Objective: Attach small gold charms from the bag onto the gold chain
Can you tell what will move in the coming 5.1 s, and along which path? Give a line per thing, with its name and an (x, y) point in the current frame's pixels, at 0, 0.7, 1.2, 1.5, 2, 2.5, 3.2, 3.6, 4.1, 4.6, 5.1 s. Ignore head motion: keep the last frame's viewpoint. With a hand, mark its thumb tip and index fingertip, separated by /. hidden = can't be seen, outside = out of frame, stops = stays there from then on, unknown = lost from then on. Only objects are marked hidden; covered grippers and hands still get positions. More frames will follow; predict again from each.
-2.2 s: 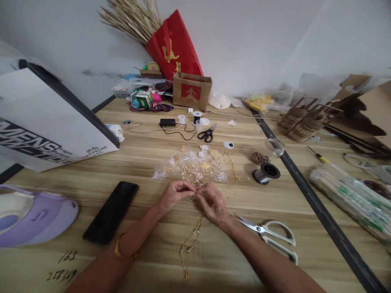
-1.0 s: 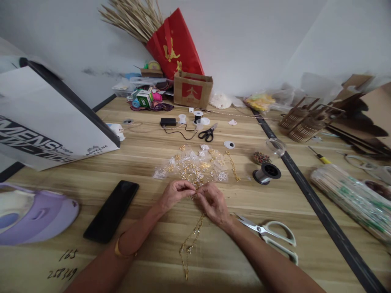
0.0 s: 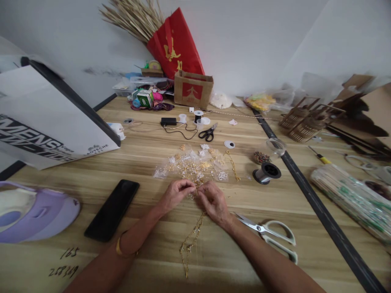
gold chain with charms: (191, 235) (191, 235) (191, 235) (191, 235) (191, 235) (192, 233) (191, 235) (193, 237) (192, 238) (189, 240) (183, 248)
right hand: (200, 192)/(198, 194) (204, 192)/(204, 195) (226, 173)/(219, 178) (231, 186)/(229, 186) (203, 228)/(197, 222) (186, 266)/(174, 249) (181, 291)/(184, 288) outside outside outside (202, 208)/(203, 195)

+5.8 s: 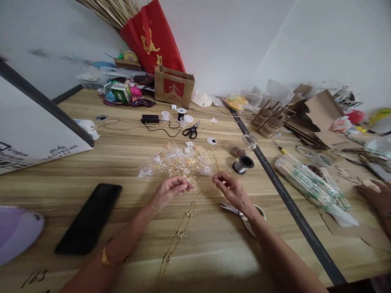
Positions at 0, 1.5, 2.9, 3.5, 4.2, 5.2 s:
small gold charm: (188, 188) (181, 184) stops
left hand: (188, 185)/(187, 188) (181, 178)/(180, 182) (181, 178)/(180, 182) (180, 177)/(179, 180) stops
right hand: (215, 180)/(213, 182) (226, 193)/(218, 188) unknown

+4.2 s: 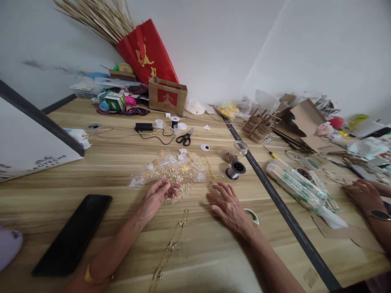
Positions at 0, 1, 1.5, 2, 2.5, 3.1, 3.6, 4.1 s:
right hand: (211, 206)/(208, 197) (207, 218)/(203, 203) (200, 222)/(198, 199) (198, 217)/(197, 196) (198, 217)/(198, 196) (200, 212)/(200, 194) stops

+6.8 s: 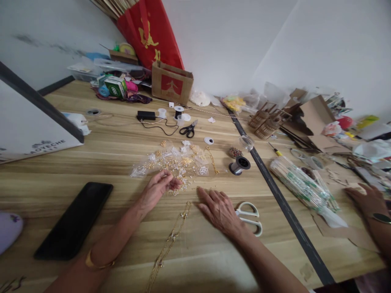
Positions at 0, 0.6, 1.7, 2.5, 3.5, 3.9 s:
left hand: (174, 177)/(172, 178) (174, 176)/(172, 178) (174, 176)/(172, 178) (174, 176)/(172, 178) (175, 177)/(174, 181) (181, 184)/(181, 187)
right hand: (200, 204)/(198, 189) (199, 204)/(198, 189) (199, 204)/(197, 189) (199, 204)/(197, 189) (204, 201)/(200, 188) (190, 195)/(189, 186)

